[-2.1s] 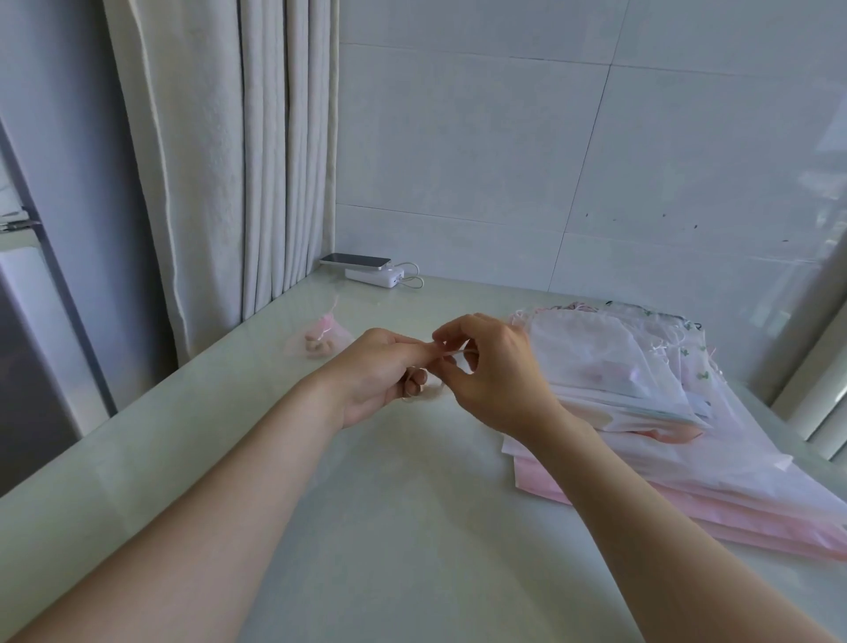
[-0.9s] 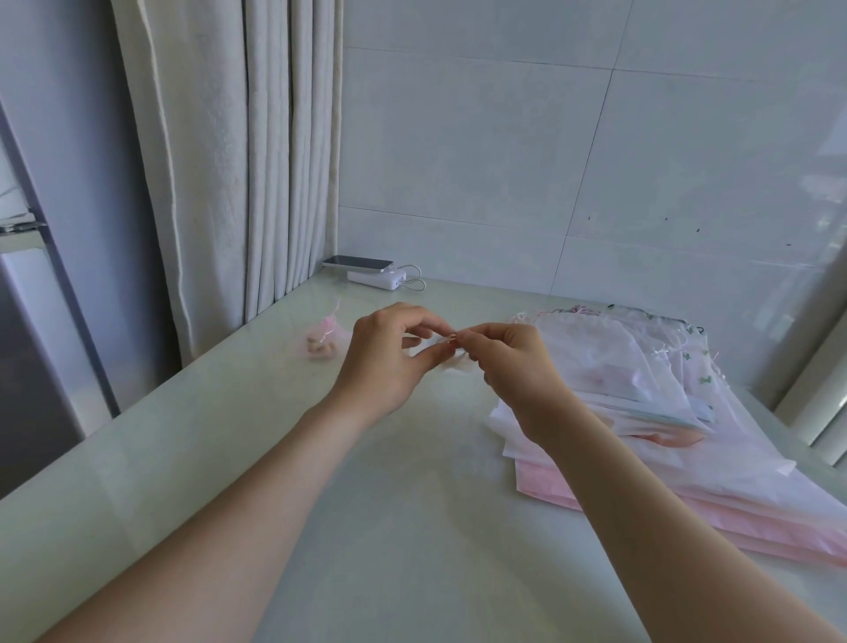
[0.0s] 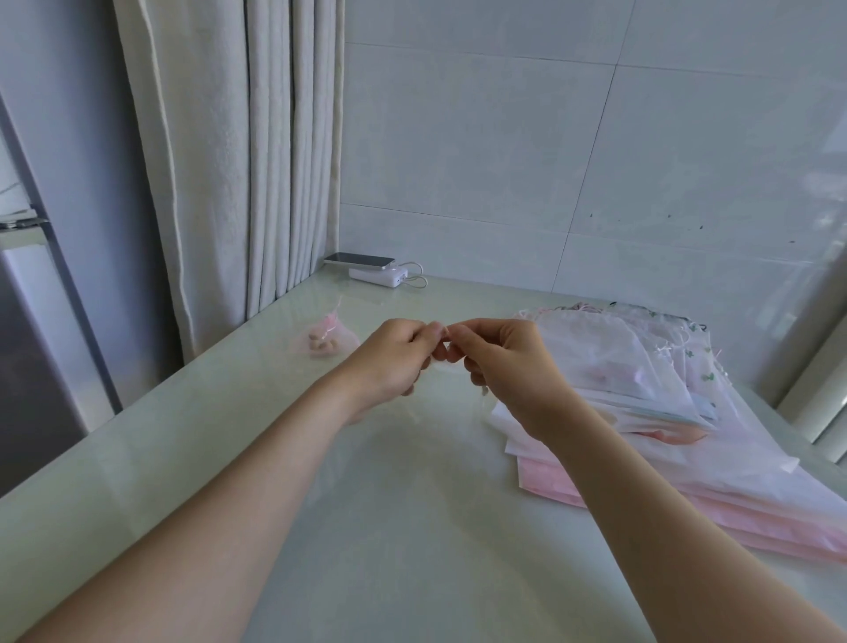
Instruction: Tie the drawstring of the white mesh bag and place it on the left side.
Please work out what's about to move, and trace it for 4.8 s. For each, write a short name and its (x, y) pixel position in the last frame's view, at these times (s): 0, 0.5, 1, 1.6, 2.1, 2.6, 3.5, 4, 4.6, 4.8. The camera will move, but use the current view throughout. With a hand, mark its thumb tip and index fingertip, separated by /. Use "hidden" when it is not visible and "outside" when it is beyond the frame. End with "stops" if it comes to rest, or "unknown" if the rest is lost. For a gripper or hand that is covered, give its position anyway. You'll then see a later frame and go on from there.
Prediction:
white mesh bag with dark item inside: (447, 353) (442, 344) (452, 350) (453, 336) (454, 338) (462, 337) (455, 368) (454, 358) (464, 350) (475, 357)
left hand: (436, 324)/(440, 362) (423, 332)/(428, 354) (431, 325)/(427, 338) (425, 327)/(427, 339) (425, 326)/(424, 346) (441, 312)/(432, 334) (442, 324)/(445, 348) (452, 349)/(458, 361) (471, 367)/(460, 383) (477, 365)/(467, 382)
right hand: (457, 330)/(441, 344) (467, 344)/(457, 348) (467, 329)/(473, 350) (465, 333)/(469, 346) (473, 357)/(476, 373) (459, 371)/(467, 384) (456, 337)/(454, 351) (478, 334)/(474, 348) (485, 328)/(475, 319) (492, 314)/(483, 304)

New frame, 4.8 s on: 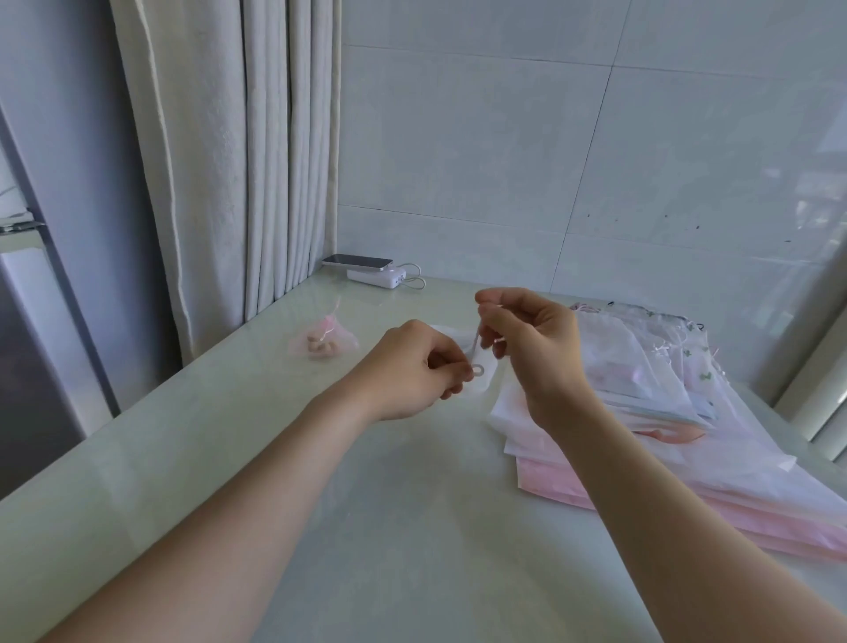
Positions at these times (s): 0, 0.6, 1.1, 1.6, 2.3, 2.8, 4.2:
white mesh bag with dark item inside: (474, 358) (469, 361) (458, 369) (446, 354) (455, 361) stops
left hand: (475, 366)/(465, 383) (450, 338)/(460, 350) (455, 348)/(465, 355) (443, 329)/(430, 321) (467, 339)/(459, 320) (437, 317)/(431, 340) (430, 314)/(404, 347)
right hand: (491, 315)/(481, 305) (447, 356)/(450, 339) (471, 353)/(447, 352) (450, 338)/(448, 348) (459, 338)/(452, 348) (458, 329)/(454, 342) (496, 355)/(511, 368)

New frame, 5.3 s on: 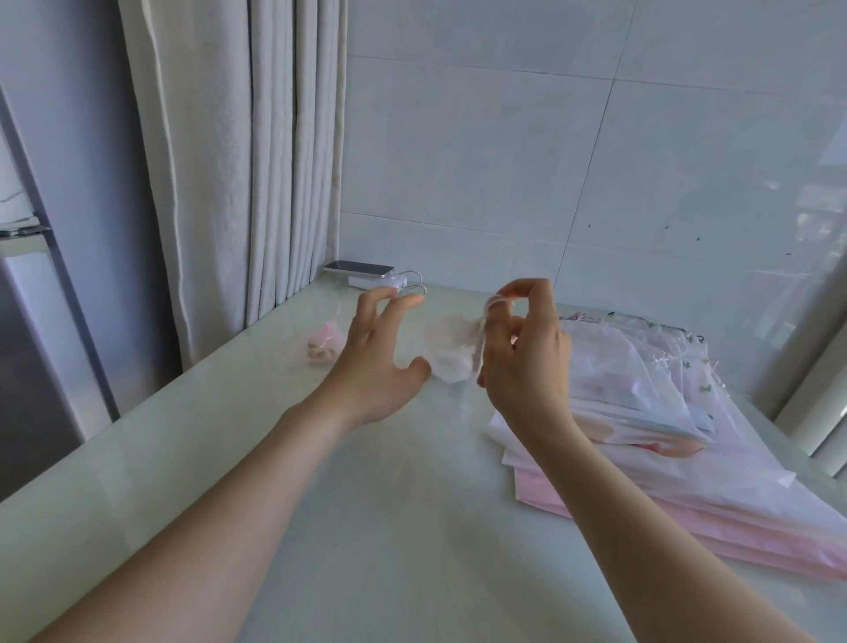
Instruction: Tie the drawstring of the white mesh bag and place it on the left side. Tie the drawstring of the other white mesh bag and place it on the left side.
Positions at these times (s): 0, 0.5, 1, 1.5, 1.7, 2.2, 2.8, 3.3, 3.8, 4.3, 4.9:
white mesh bag with dark item inside: (454, 349) (394, 323) (316, 332) (304, 328) (289, 334) (296, 351) stops
empty white mesh bag: (600, 358) (600, 358) (600, 358) (600, 358) (600, 358) (600, 358) (584, 357) (456, 325) (442, 332) (433, 361) (435, 362)
left hand: (420, 358)/(424, 304) (373, 291)/(382, 312) (291, 320)/(288, 301) (344, 376)/(337, 340) (345, 371)/(359, 343) (427, 378)/(443, 378) (438, 400)/(452, 405) (404, 371)/(415, 307) (377, 326)/(381, 330) (409, 344)/(410, 344) (392, 352)/(396, 360)
right hand: (503, 301)/(499, 303) (457, 352)/(471, 317) (382, 389)/(372, 363) (427, 383)/(397, 371) (435, 380)/(409, 369) (509, 374)/(495, 353) (538, 399)/(530, 399) (515, 341)/(498, 329) (530, 334)/(513, 334) (447, 365)/(454, 324) (483, 356)/(488, 352)

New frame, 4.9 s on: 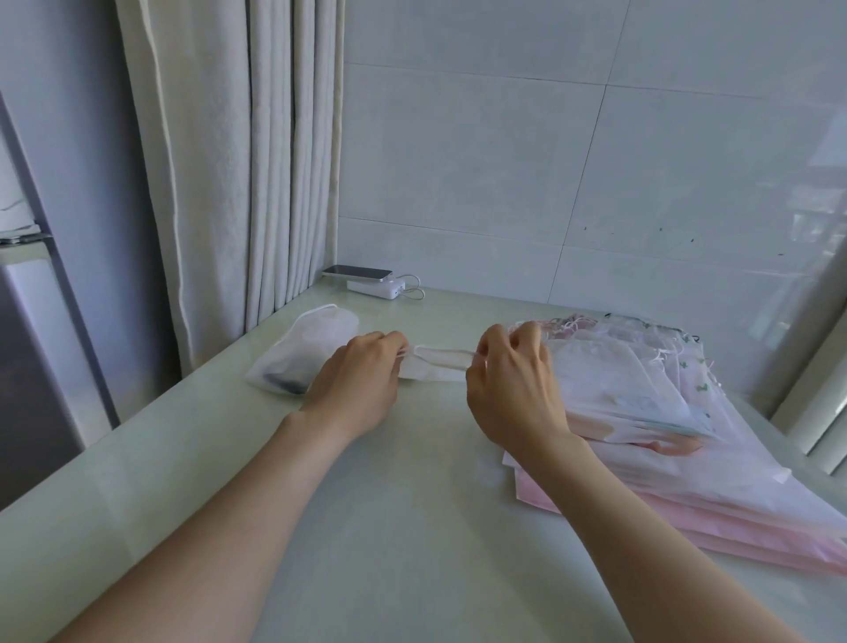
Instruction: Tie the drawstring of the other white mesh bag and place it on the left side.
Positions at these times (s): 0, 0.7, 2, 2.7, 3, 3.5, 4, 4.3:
empty white mesh bag: (434, 365) (429, 360) (427, 366) (432, 366) (436, 363) (453, 383) (457, 398) (454, 385)
left hand: (392, 355)/(396, 363) (369, 330)/(365, 353) (356, 301)/(357, 323) (364, 356)/(379, 352) (383, 346)/(386, 331) (446, 367)/(450, 338) (446, 398)/(459, 351) (450, 391)/(459, 339)
right hand: (482, 358)/(487, 354) (472, 339)/(477, 347) (501, 342)/(472, 340) (508, 385)/(496, 386) (508, 381)/(495, 381) (487, 360)/(476, 353) (498, 332)/(484, 330) (482, 329)/(470, 352)

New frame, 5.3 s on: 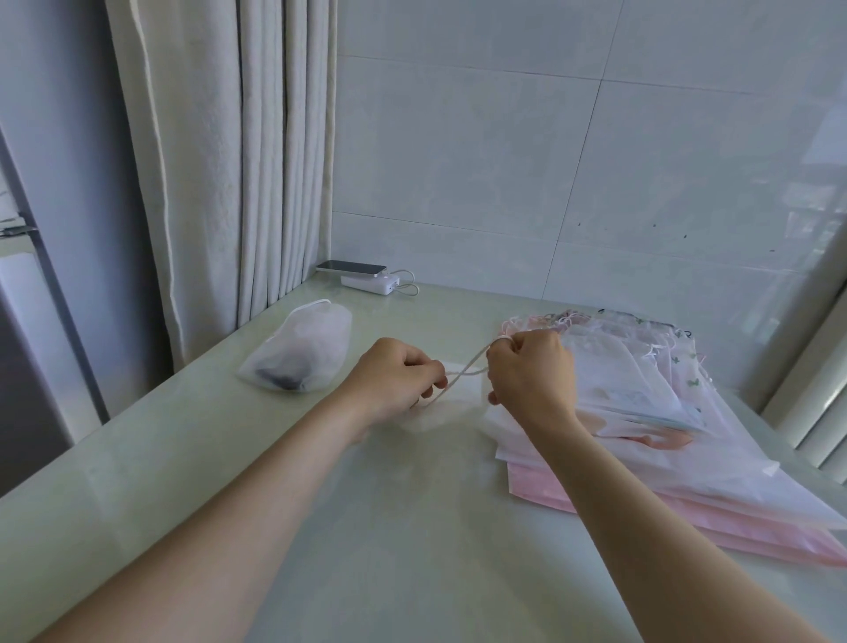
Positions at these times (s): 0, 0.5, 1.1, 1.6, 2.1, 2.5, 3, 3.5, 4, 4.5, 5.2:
empty white mesh bag: (447, 395) (440, 415) (430, 403) (437, 378) (435, 363) (439, 363) (431, 368) (437, 366) (433, 378) (439, 391) (447, 401)
left hand: (437, 371)/(444, 388) (461, 390)/(461, 409) (449, 364)/(448, 373) (421, 363)/(431, 362) (400, 306)/(414, 347) (437, 337)/(441, 375) (410, 369)/(411, 385) (410, 336)/(408, 353) (424, 314)/(426, 345) (416, 334)/(428, 354) (448, 369)/(445, 380)
right hand: (511, 356)/(506, 381) (489, 354)/(483, 332) (423, 371)/(437, 356) (446, 356)/(456, 383) (464, 335)/(460, 349) (447, 338)/(434, 354) (461, 350)/(451, 358) (464, 351)/(472, 362) (456, 369)/(475, 381) (444, 344)/(432, 353) (464, 352)/(461, 369)

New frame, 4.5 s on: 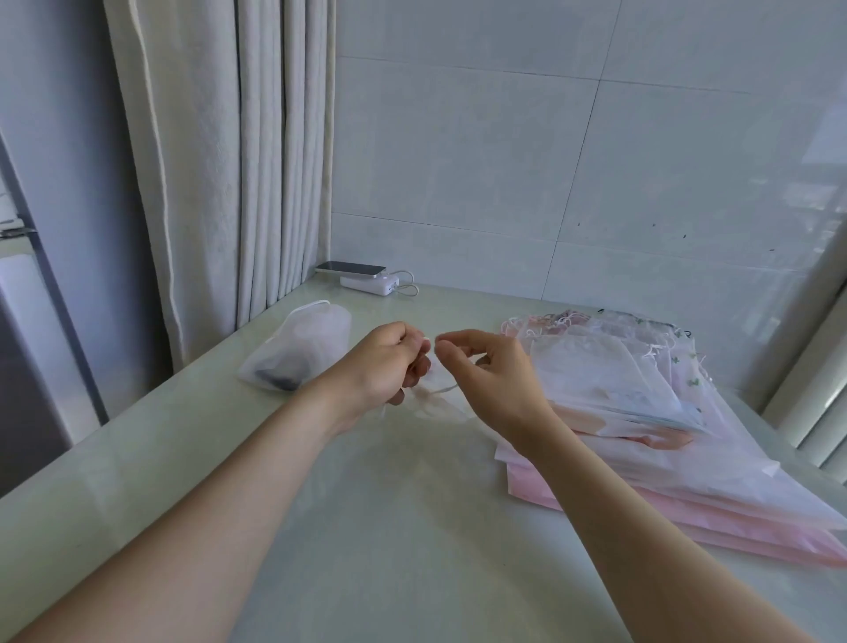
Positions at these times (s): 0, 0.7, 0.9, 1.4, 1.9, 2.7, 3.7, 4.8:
empty white mesh bag: (438, 391) (446, 402) (439, 401) (455, 397) (453, 380) (434, 385) (447, 386) (443, 381)
left hand: (415, 334)/(427, 355) (447, 369)/(445, 380) (437, 373)/(436, 388) (460, 406)/(445, 418) (439, 362)/(440, 378) (442, 372)/(430, 341) (446, 351)/(442, 353) (421, 341)/(429, 352)
right hand: (443, 344)/(432, 353) (463, 353)/(460, 370) (461, 364)/(462, 374) (478, 338)/(470, 327) (432, 375)/(441, 356) (457, 363)/(439, 372) (448, 356)/(442, 360) (448, 356)/(447, 359)

